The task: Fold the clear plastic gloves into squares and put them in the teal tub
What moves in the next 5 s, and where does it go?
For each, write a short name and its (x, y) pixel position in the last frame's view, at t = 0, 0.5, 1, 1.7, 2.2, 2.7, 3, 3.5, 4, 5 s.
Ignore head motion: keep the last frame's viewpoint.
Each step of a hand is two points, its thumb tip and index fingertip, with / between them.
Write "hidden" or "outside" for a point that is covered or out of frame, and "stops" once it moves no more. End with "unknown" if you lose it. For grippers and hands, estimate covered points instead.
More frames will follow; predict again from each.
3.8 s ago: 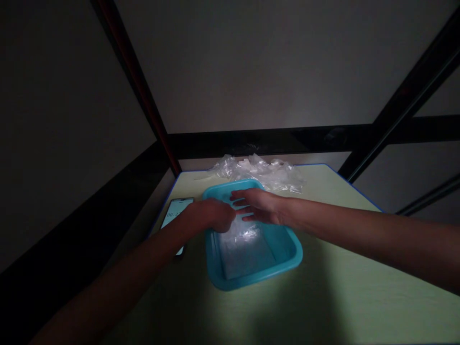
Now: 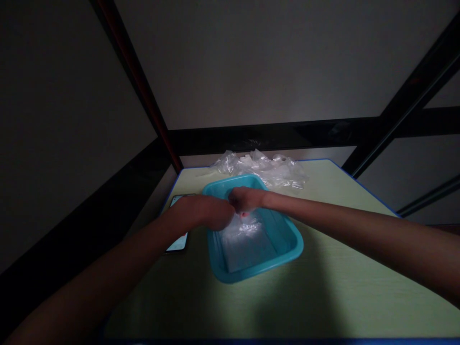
teal plastic tub: (250, 229) (250, 229) (250, 229) (251, 229) (251, 230) (245, 219) (227, 190) (212, 175) stops
folded clear plastic glove: (240, 223) (240, 224) (239, 220) (239, 220) (228, 218) (213, 175) stops
clear plastic glove: hidden hidden hidden hidden hidden hidden hidden (270, 181) (270, 181) (258, 189)
left hand: (219, 222)/(226, 228) (219, 221)/(228, 228) (217, 205)/(229, 211) (261, 286)/(255, 277) (254, 279)/(254, 279) (247, 256)/(247, 261) (241, 215)/(240, 220) (239, 186)/(239, 181) (255, 227)/(264, 227) (243, 207)/(253, 202)
right hand: (240, 213)/(235, 218) (239, 213)/(234, 220) (246, 188)/(232, 190) (244, 234)/(228, 239) (247, 239)/(233, 247) (253, 215)/(237, 224) (276, 191)/(262, 196) (298, 185)/(289, 188) (271, 206)/(267, 202) (279, 202)/(270, 189)

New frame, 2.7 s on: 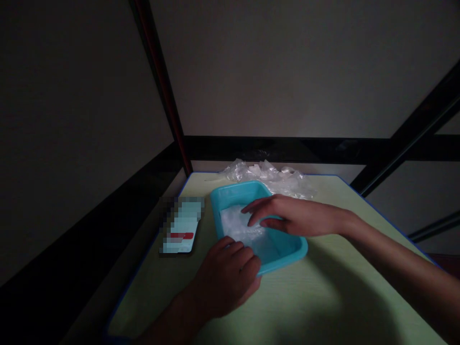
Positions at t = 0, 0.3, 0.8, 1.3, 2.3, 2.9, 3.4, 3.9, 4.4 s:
teal plastic tub: (255, 228) (238, 198) (223, 181) stops
clear plastic glove: hidden hidden (280, 192) (280, 192) (269, 199) (272, 237) (278, 227) (269, 225) (268, 228)
left hand: (256, 265)/(255, 270) (250, 224)/(248, 229) (248, 194)/(248, 189) (263, 237)/(271, 238) (251, 215)/(262, 212) (260, 234)/(262, 218) (260, 236)/(261, 224) (250, 218)/(250, 216) (251, 220)/(253, 210)
right hand: (264, 224)/(247, 231) (289, 203)/(274, 207) (308, 199)/(299, 201) (279, 218)/(274, 212) (289, 214)/(280, 200) (288, 224)/(279, 225) (298, 214)/(291, 211) (293, 225)/(294, 232) (281, 237)/(276, 224)

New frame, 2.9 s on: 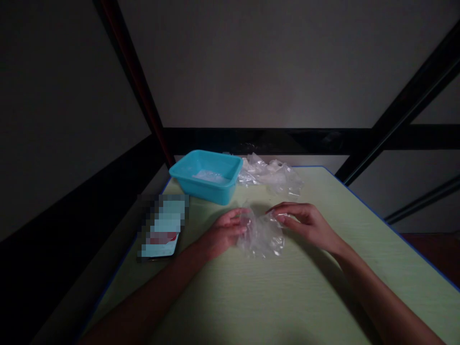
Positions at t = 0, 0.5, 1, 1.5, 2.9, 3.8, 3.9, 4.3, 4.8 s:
clear plastic glove: (260, 233) (266, 222) (257, 220) (255, 223) (264, 222) (255, 242) (257, 243) (260, 231) (264, 240)
left hand: (247, 230)/(249, 213) (247, 233)/(248, 220) (236, 214)/(236, 212) (238, 217)/(240, 205) (241, 218)/(237, 226) (229, 247)/(243, 239) (228, 243)/(250, 232) (240, 220)/(242, 207) (239, 225)/(235, 207)
right hand: (276, 218)/(267, 219) (286, 206)/(278, 204) (281, 218)/(283, 225) (269, 233)/(264, 219) (295, 198)/(298, 202) (292, 225)/(273, 189) (291, 231)/(272, 193) (283, 225)/(268, 195) (285, 217)/(278, 193)

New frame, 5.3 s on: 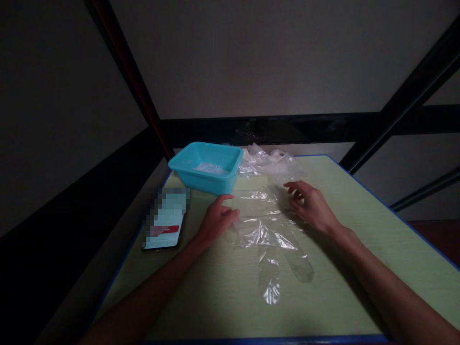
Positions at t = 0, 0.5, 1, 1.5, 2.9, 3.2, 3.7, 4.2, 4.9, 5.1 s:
clear plastic glove: (266, 230) (271, 233) (270, 233) (272, 237) (266, 258) (268, 259) (272, 259) (275, 262) stops
left hand: (239, 212)/(235, 200) (241, 218)/(240, 205) (251, 237)/(248, 206) (247, 278)/(262, 255) (260, 241)/(250, 213) (258, 244)/(249, 215) (250, 232)/(243, 214) (258, 250)/(261, 220) (252, 232)/(249, 209) (234, 217)/(236, 203)
right hand: (291, 201)/(280, 190) (263, 218)/(256, 200) (264, 216)/(259, 197) (262, 218)/(259, 197) (275, 243)/(266, 208) (294, 214)/(286, 193) (295, 210)/(290, 195) (288, 217)/(281, 204) (280, 219)/(275, 199) (279, 220)/(273, 200)

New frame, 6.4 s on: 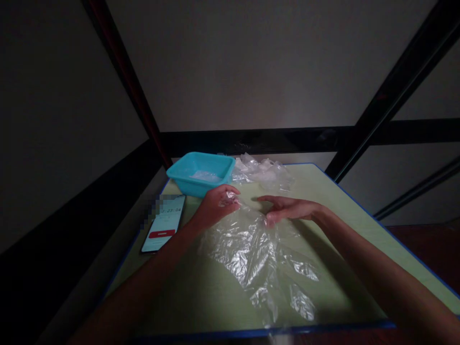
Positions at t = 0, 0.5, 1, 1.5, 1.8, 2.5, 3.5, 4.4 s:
clear plastic glove: (252, 249) (254, 193) (254, 220) (256, 233) (260, 241) (260, 243) (255, 237) (252, 237)
left hand: (239, 205)/(238, 197) (231, 187)/(229, 180) (222, 237)/(234, 236) (233, 232)/(238, 226) (257, 236)/(256, 218) (254, 237)/(249, 214) (239, 236)/(237, 213) (238, 244)/(240, 221)
right hand: (265, 219)/(251, 201) (278, 185)/(276, 158) (288, 241)/(268, 237) (302, 209)/(284, 195) (245, 216)/(234, 200) (252, 219)/(251, 202) (265, 214)/(264, 192) (258, 229)/(256, 208)

